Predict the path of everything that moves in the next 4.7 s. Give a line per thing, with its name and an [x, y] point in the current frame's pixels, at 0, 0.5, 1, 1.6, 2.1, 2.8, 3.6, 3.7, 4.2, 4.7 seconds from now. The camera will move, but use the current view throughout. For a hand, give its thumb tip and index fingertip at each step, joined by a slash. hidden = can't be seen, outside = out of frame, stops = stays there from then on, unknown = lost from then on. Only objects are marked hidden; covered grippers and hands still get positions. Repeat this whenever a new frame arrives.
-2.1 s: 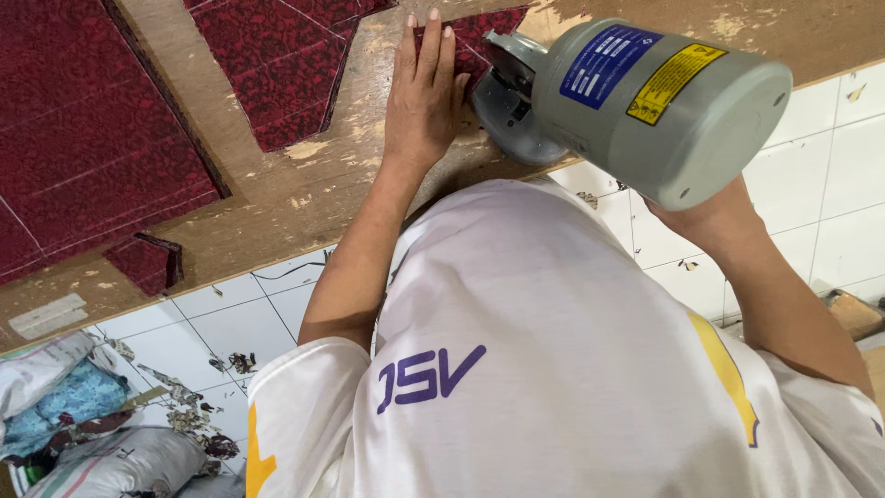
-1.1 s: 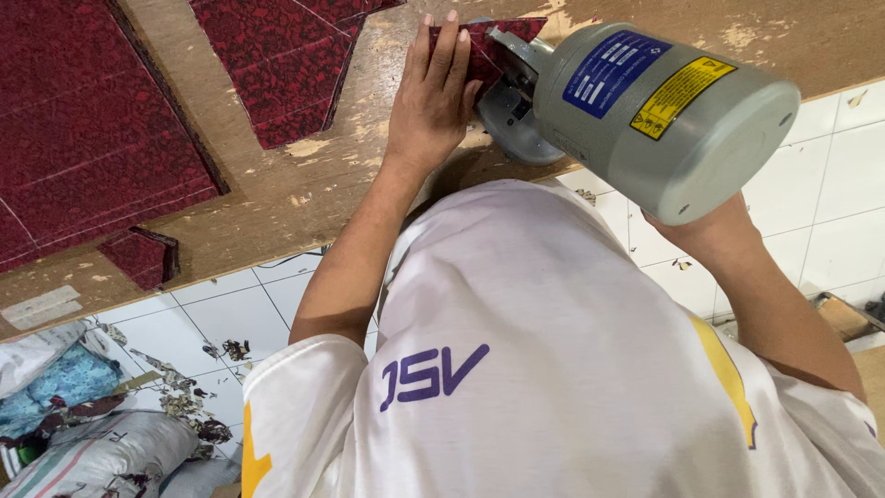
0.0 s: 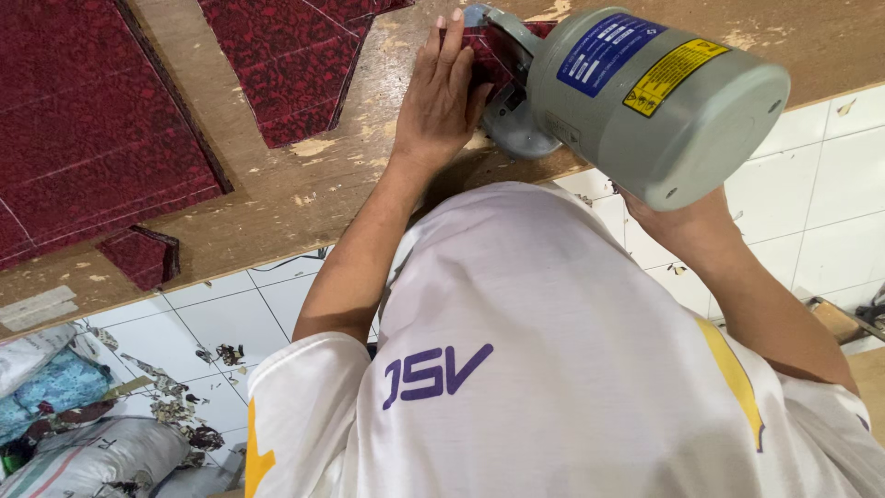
grey electric rotary fabric cutter: [625, 100] [624, 91] [620, 74] [681, 41] [675, 72] [692, 58] [697, 47] stops
small stack of red patterned fabric: [483, 55] [488, 58] [488, 58] [511, 74] [504, 73] [499, 64] [509, 57] [510, 56] [511, 57] [516, 61]
left hand: [488, 87]/[465, 44] [493, 88]/[471, 47] [499, 87]/[479, 48] [492, 92]/[472, 48] [492, 100]/[504, 66] [492, 96]/[494, 67] [513, 85]/[503, 46] [513, 86]/[504, 45] [512, 89]/[507, 44] [518, 93]/[513, 49]
right hand: [617, 171]/[611, 154] [609, 166]/[605, 145] [603, 151]/[606, 127] [662, 120]/[663, 108] [689, 134]/[688, 112] [700, 125]/[703, 80] [717, 112]/[710, 75] [714, 114]/[711, 76] [706, 112]/[702, 77] [708, 113]/[703, 80]

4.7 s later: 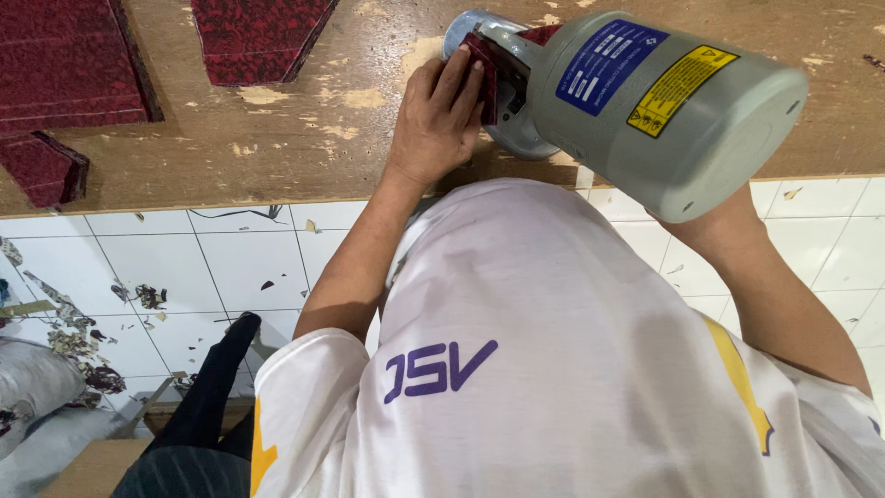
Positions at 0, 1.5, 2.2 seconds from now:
grey electric rotary fabric cutter: [633, 107] [629, 104] [715, 82]
small stack of red patterned fabric: [480, 76] [508, 121] [492, 121]
left hand: [478, 107]/[478, 64] [509, 143]/[509, 106] [493, 122]/[472, 98]
right hand: [635, 173]/[636, 141] [639, 177]/[634, 151] [679, 144]/[692, 128]

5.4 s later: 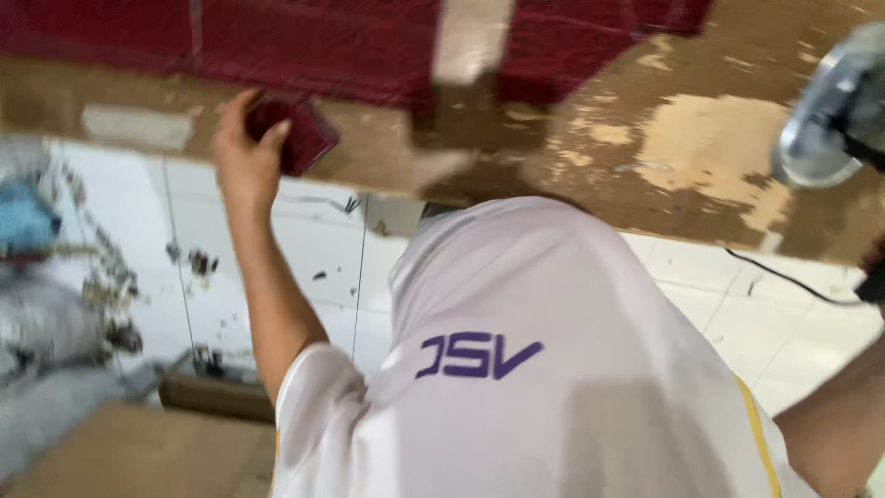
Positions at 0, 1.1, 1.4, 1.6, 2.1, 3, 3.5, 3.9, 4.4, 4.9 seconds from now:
grey electric rotary fabric cutter: [850, 111] [851, 165] [838, 169] [832, 169] [813, 168] [783, 163] [773, 170] [752, 160] [745, 144] [748, 138]
small stack of red patterned fabric: [288, 130] [291, 149] stops
chalk-marked red fabric stack with angled edges: [588, 39] [554, 26] [548, 29] [544, 31] [539, 45] [540, 31] [543, 30] [544, 35] [560, 34] [569, 38]
left hand: [284, 124]/[258, 91] [676, 23]/outside unknown
right hand: [869, 232]/[863, 238] [822, 246]/[830, 255] [819, 243]/[821, 257] [819, 241]/[815, 249] [823, 228]/[819, 229] [794, 218]/[804, 200] [746, 240]/[749, 220] [747, 228]/[735, 216] [733, 213]/[723, 199] [733, 211]/[722, 204]

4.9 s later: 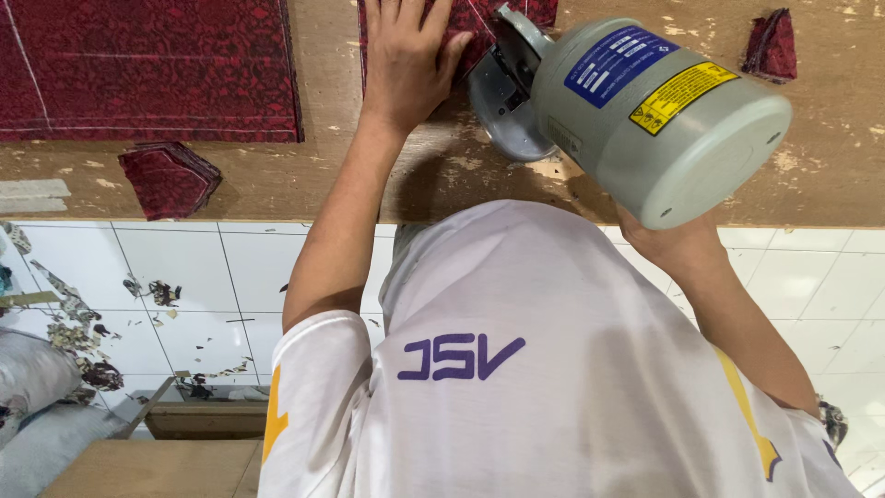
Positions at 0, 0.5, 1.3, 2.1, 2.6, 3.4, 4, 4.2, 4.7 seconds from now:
grey electric rotary fabric cutter: [626, 111] [633, 106] [638, 106] [635, 92] [628, 70] [613, 21] outside outside outside
chalk-marked red fabric stack with angled edges: [445, 25] [450, 25] [453, 29] [455, 30] [452, 26] [444, 13] [443, 7] [441, 3] [433, 7]
left hand: [464, 33]/outside [470, 39]/outside [472, 42]/outside [474, 47]/outside [474, 47]/outside [479, 48]/outside [484, 45]/outside [486, 47]/outside [470, 68]/[462, 13]
right hand: [621, 184]/[612, 178] [620, 182]/[613, 176] [622, 176]/[616, 175] [614, 170]/[610, 167] [602, 152]/[598, 150] [582, 118]/[580, 116] [580, 94]/[572, 89] [579, 86]/[570, 79] [573, 79]/[566, 61]

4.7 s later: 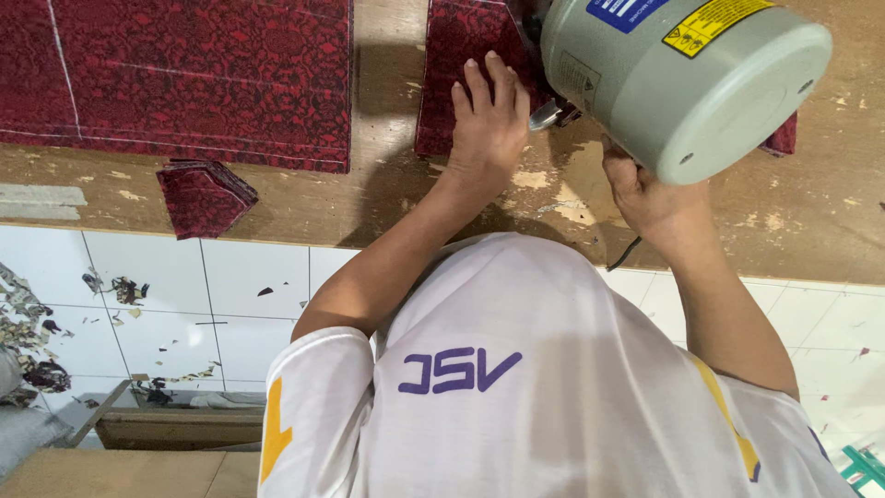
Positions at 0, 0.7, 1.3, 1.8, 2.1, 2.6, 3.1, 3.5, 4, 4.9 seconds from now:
grey electric rotary fabric cutter: [653, 55] [654, 58] [659, 66] [656, 67] [650, 62] [674, 193] [813, 151] [870, 41] outside outside
chalk-marked red fabric stack with angled edges: [473, 58] [473, 55] [476, 43] [467, 15] [468, 18] [510, 26] [497, 31] [467, 26] [466, 17] outside
left hand: [503, 118]/[504, 71] [499, 102]/[497, 93] [492, 103]/[486, 82] [466, 70]/[457, 64] [458, 70]/[456, 60] [510, 110]/[486, 85] [566, 64]/[549, 25] [563, 65]/[553, 18] [541, 44]/[533, 14] outside
right hand: [615, 154]/[609, 137] [616, 155]/[610, 146] [621, 159]/[613, 151] [618, 158]/[610, 149] [616, 160]/[609, 152] [669, 241]/[669, 227] [773, 211]/[776, 208] [828, 117]/[834, 102] [797, 51]/[811, 14] outside

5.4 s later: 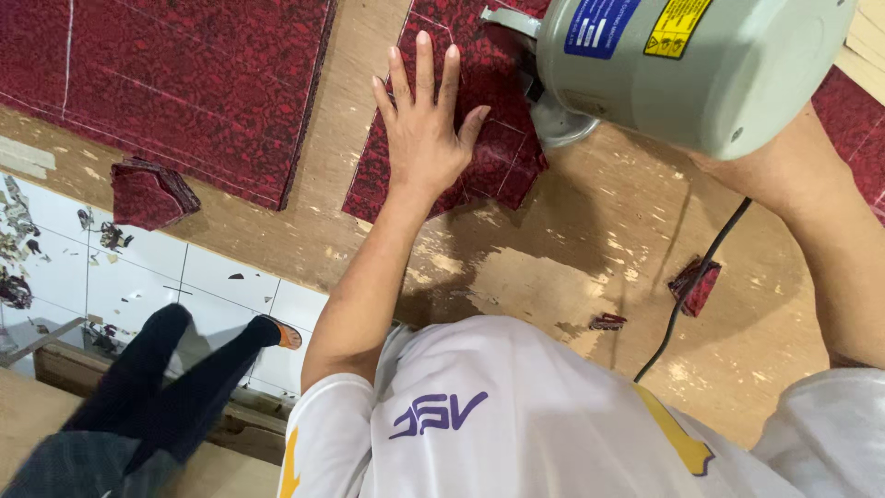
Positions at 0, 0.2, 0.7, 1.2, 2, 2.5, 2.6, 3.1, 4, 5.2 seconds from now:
grey electric rotary fabric cutter: [657, 58] [642, 48] [615, 19] [580, 3] outside outside outside [615, 90] [685, 315] [681, 328]
chalk-marked red fabric stack with angled edges: [456, 113] [454, 114] [451, 109] [449, 107] [459, 114] [487, 137] [496, 147] [434, 195] [438, 205] [418, 190]
left hand: [484, 107]/[452, 44] [486, 108]/[453, 46] [490, 108]/[455, 44] [491, 105]/[454, 42] [465, 89]/[427, 40] [439, 126]/[415, 122] [446, 136]/[422, 131] [389, 203]/[329, 159] [416, 155]/[396, 128] [504, 221]/[527, 185]
right hand: [660, 127]/[679, 97] [652, 122]/[670, 82] [629, 95]/[636, 57] [595, 75]/[599, 35] [561, 61]/[571, 23] [552, 38]/outside [548, 35]/outside [657, 154]/[663, 114] [663, 383]/[665, 386] [661, 377]/[669, 378]

